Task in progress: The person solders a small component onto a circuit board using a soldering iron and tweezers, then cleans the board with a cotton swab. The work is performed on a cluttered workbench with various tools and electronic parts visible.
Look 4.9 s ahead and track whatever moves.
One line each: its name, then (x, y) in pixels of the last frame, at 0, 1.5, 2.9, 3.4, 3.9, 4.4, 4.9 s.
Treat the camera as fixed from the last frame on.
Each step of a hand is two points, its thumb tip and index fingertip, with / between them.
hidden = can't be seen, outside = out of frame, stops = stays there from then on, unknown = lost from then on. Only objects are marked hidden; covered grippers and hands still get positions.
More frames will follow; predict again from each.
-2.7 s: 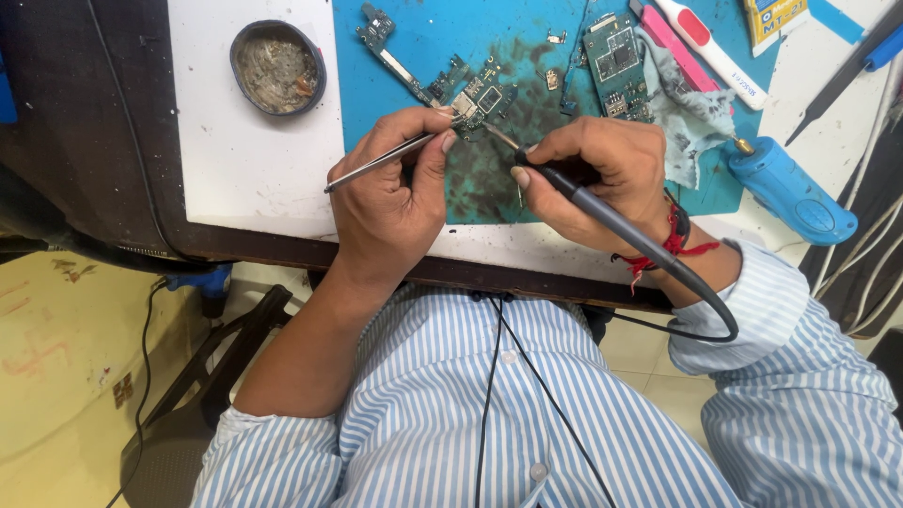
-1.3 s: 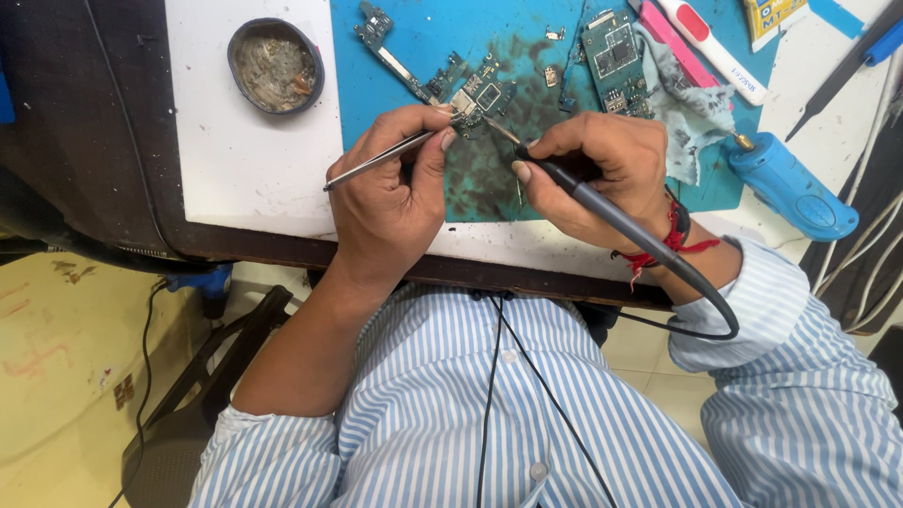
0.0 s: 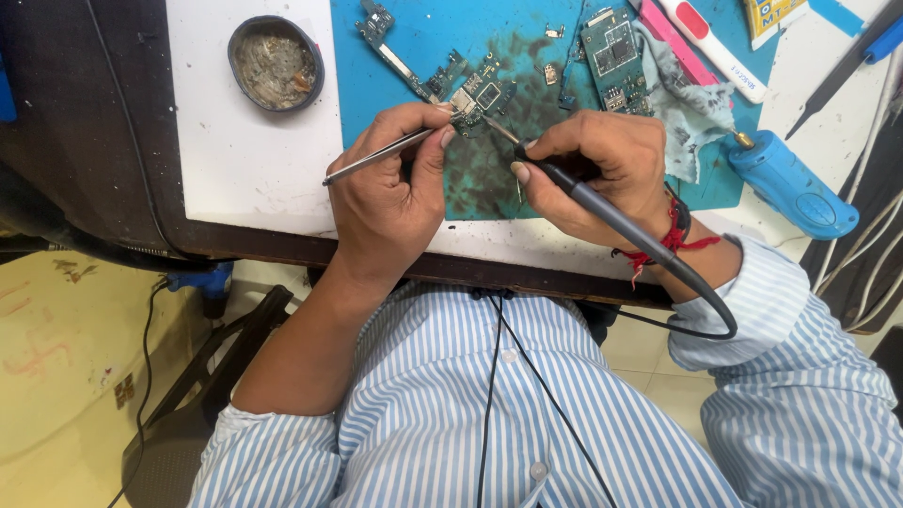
grey soldering iron: (591, 198) (598, 195) (567, 217) (672, 148) (686, 143) (578, 260) (635, 272)
right hand: (521, 168)/(539, 151) (529, 160)/(552, 147) (548, 178)/(530, 165) (590, 104)/(597, 106) (601, 101)/(615, 121) (569, 226)/(551, 220) (584, 217)/(602, 209)

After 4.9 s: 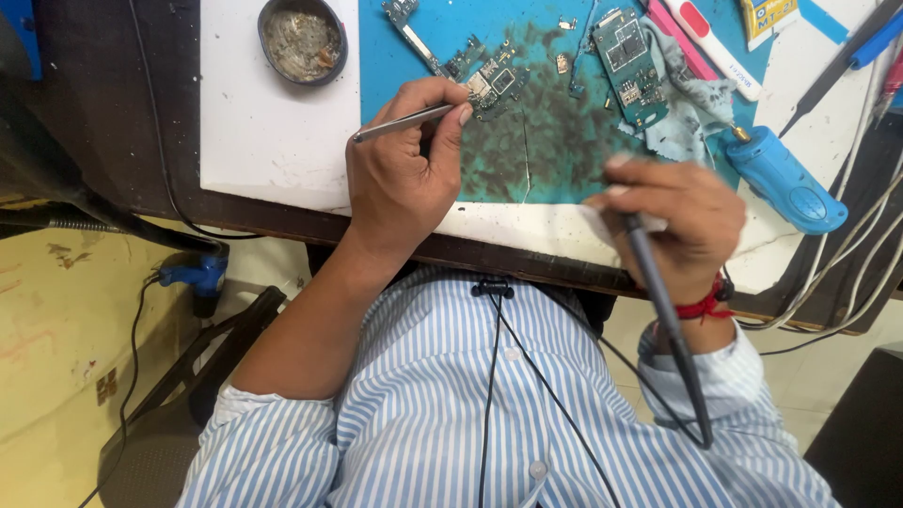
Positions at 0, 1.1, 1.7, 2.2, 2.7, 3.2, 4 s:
grey soldering iron: (643, 257) (590, 196) stops
right hand: (594, 203)/(614, 193) (546, 163)/(561, 150) stops

